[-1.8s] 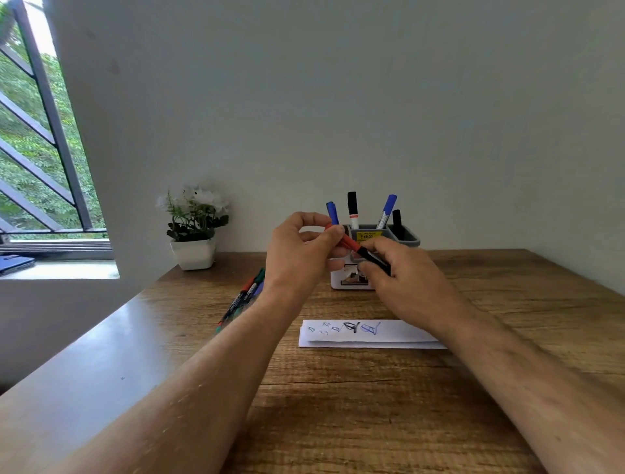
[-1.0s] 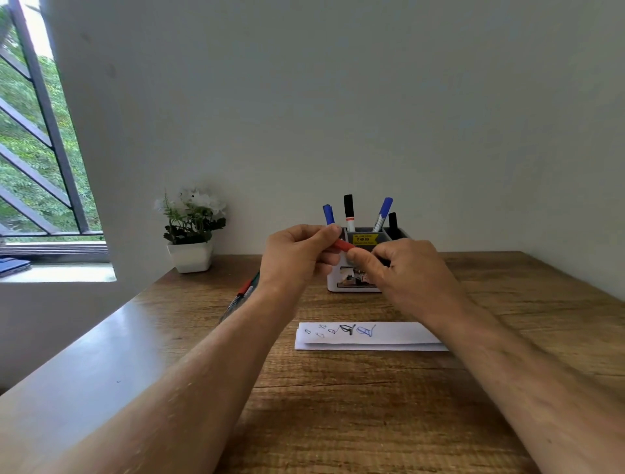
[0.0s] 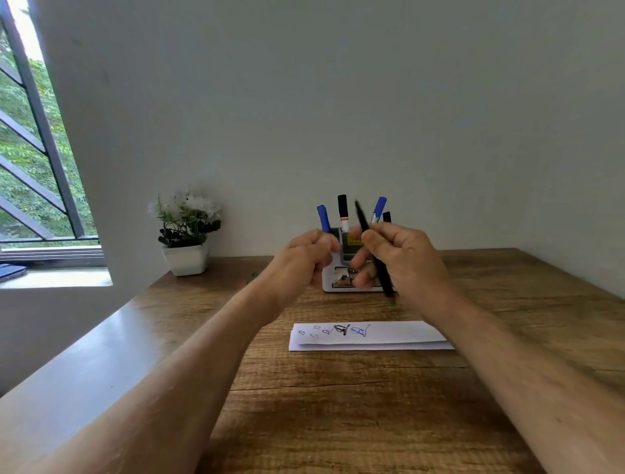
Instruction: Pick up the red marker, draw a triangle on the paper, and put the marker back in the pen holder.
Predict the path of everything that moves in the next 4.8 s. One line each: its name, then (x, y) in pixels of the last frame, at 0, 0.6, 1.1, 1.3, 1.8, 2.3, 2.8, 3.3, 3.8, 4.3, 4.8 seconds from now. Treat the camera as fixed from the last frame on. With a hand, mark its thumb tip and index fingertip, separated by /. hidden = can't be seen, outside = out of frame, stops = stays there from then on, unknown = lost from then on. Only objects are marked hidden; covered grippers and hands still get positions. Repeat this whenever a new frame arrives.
black marker with red cap: (376, 254) (409, 266) (399, 278) (397, 279) (400, 277) (399, 280) (402, 275) (407, 253) (398, 256) (366, 248) (346, 261)
left hand: (334, 242)/(342, 253) (349, 328)/(358, 316) (354, 327)/(357, 317) (353, 327)/(356, 317) (353, 328)/(356, 318) (353, 329)/(357, 318) (354, 329)/(358, 319) (325, 276)/(338, 271) (334, 275)/(346, 272) (321, 247)/(321, 242) (309, 243)/(301, 239)
right hand: (366, 233)/(352, 231) (363, 263)/(363, 288) (365, 312)/(378, 310) (362, 312)/(375, 312) (363, 309)/(377, 310) (363, 314)/(378, 312) (366, 303)/(379, 306) (375, 255)/(368, 253) (366, 253)/(371, 257) (383, 239)/(369, 241) (358, 266)/(359, 264)

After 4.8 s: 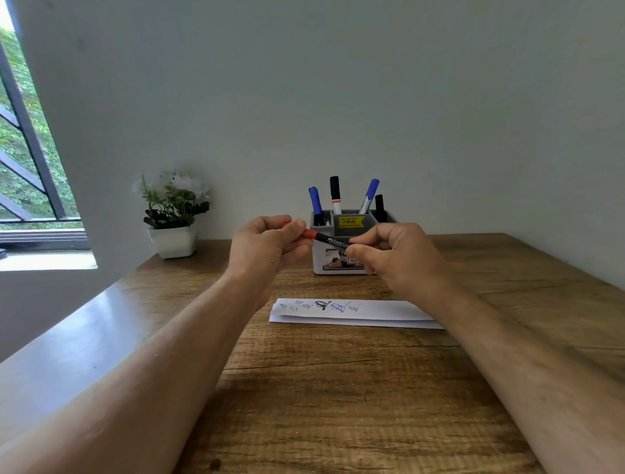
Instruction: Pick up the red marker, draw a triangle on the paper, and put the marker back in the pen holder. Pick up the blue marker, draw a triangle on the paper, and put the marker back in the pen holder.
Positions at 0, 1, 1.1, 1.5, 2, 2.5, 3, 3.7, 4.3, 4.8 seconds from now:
black marker with red cap: (337, 243) (363, 174) (369, 173) (382, 193) (376, 206) stops
black marker with blue cap: hidden (241, 285) (241, 285) (241, 285) (241, 285) (241, 285) (259, 273) (269, 252) (325, 233) (341, 238)
left hand: (299, 225)/(292, 220) (363, 155)/(355, 121) (371, 156)/(366, 121) (387, 193)/(384, 158) (355, 194)/(348, 189) (260, 263)/(237, 253) (259, 276)/(241, 264) (279, 231)/(272, 232) (330, 220)/(323, 219) (323, 215)/(326, 220)
right hand: (349, 248)/(350, 246) (357, 260)/(357, 265) (357, 260)/(358, 265) (357, 262)/(356, 265) (354, 266)/(354, 267) (351, 266)/(350, 269) (346, 269)/(345, 271) (344, 264)/(342, 266) (320, 243)/(327, 210) (338, 248)/(328, 238)

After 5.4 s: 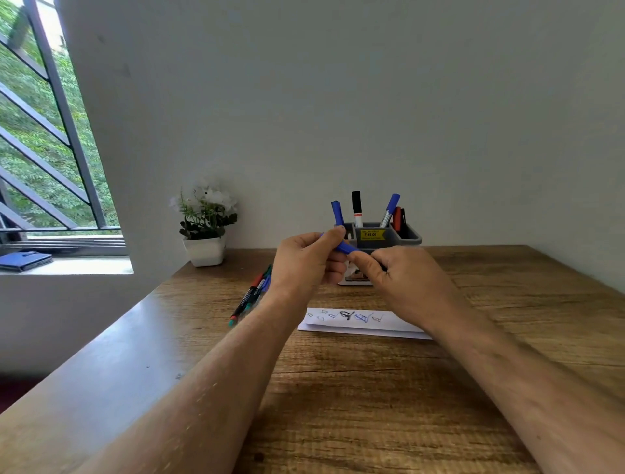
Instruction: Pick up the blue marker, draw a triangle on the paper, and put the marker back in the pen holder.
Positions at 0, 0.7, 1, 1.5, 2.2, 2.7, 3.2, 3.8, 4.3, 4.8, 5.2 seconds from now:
black marker with blue cap: (367, 257) (392, 240) (409, 276) (422, 274) (419, 279) (423, 276) (422, 278) (432, 259) (415, 257) (384, 253) (358, 259)
left hand: (341, 229)/(347, 245) (321, 225)/(335, 223) (329, 246)/(356, 237) (373, 288)/(362, 274) (381, 320)/(369, 292) (380, 320)/(370, 292) (379, 320)/(369, 294) (336, 257)/(354, 265) (333, 260)/(360, 259) (343, 250)/(340, 249) (324, 243)/(319, 240)
right hand: (351, 253)/(367, 282) (388, 228)/(371, 247) (385, 247)/(379, 239) (377, 276)/(376, 294) (385, 312)/(397, 311) (386, 309)/(400, 306) (386, 310)/(401, 308) (384, 272)/(388, 271) (389, 251)/(388, 256) (388, 247)/(367, 246) (368, 269)/(369, 260)

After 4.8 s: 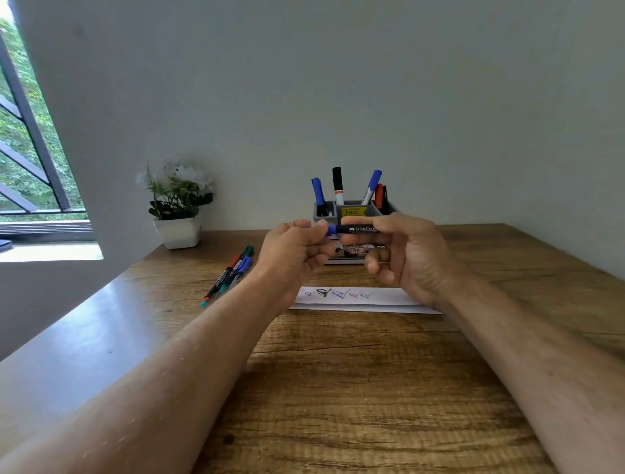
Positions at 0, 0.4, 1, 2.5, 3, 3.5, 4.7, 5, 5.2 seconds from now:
black marker with blue cap: (363, 229) (336, 235) (337, 237) (328, 195) stops
black marker with blue cap: (238, 273) (238, 273) (238, 273) hidden hidden (258, 279) (342, 222) (355, 222) (355, 221)
left hand: (322, 227)/(318, 226) (301, 219)/(296, 217) (314, 224)/(299, 209) (313, 192)/(306, 190) (240, 259)/(231, 254) (273, 274)/(250, 259) (330, 192)/(331, 196) (328, 197)/(335, 199) (325, 199)/(333, 201)
right hand: (367, 222)/(346, 221) (347, 245)/(348, 236) (352, 235)/(349, 247) (347, 226)/(347, 235) (343, 233)/(343, 250) (338, 234)/(339, 252) (337, 234)/(341, 225) (342, 226)/(338, 218) (345, 218)/(336, 217)

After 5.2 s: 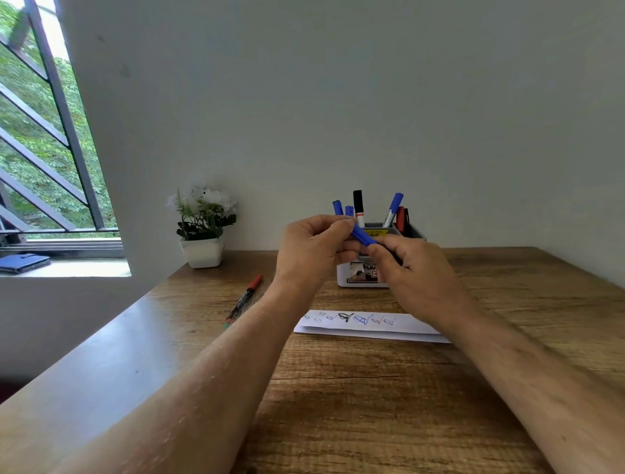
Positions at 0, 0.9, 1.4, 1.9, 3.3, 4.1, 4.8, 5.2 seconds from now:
black marker with blue cap: (380, 247) (396, 248) (393, 236) (405, 226) (427, 275) stops
left hand: (348, 223)/(356, 224) (313, 217)/(316, 215) (314, 216)/(338, 204) (369, 285)/(365, 268) (378, 320)/(365, 300) stops
right hand: (368, 242)/(357, 240) (378, 238)/(369, 251) (390, 224)/(371, 224) (400, 235)/(393, 228) (394, 308)/(409, 305) (392, 306)/(407, 306) (392, 305)/(408, 302) (390, 301)/(405, 301)

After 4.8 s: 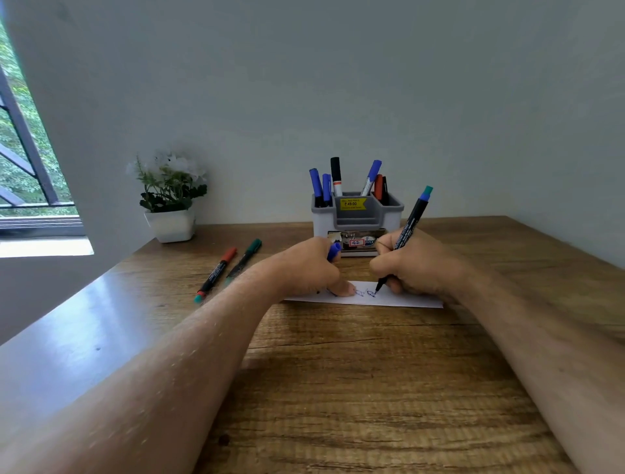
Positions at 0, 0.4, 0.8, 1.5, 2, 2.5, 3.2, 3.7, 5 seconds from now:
black marker with blue cap: (404, 239) (404, 237) (415, 222) (409, 212) (386, 220) (359, 212) (327, 225) (329, 212) (387, 186)
left hand: (355, 290)/(341, 272) (354, 290)/(341, 272) (355, 273)/(342, 264) (328, 222)/(333, 226) (341, 232)/(347, 236) (322, 200)/(317, 208) (295, 200)/(291, 192) (321, 192)/(303, 159) (366, 183)/(359, 173)
right hand: (370, 273)/(385, 269) (367, 269)/(382, 267) (369, 245)/(380, 247) (386, 204)/(379, 207) (367, 215)/(366, 219) (373, 210)/(361, 209) (342, 232)/(343, 234) (345, 228)/(346, 228) (351, 255)/(361, 259)

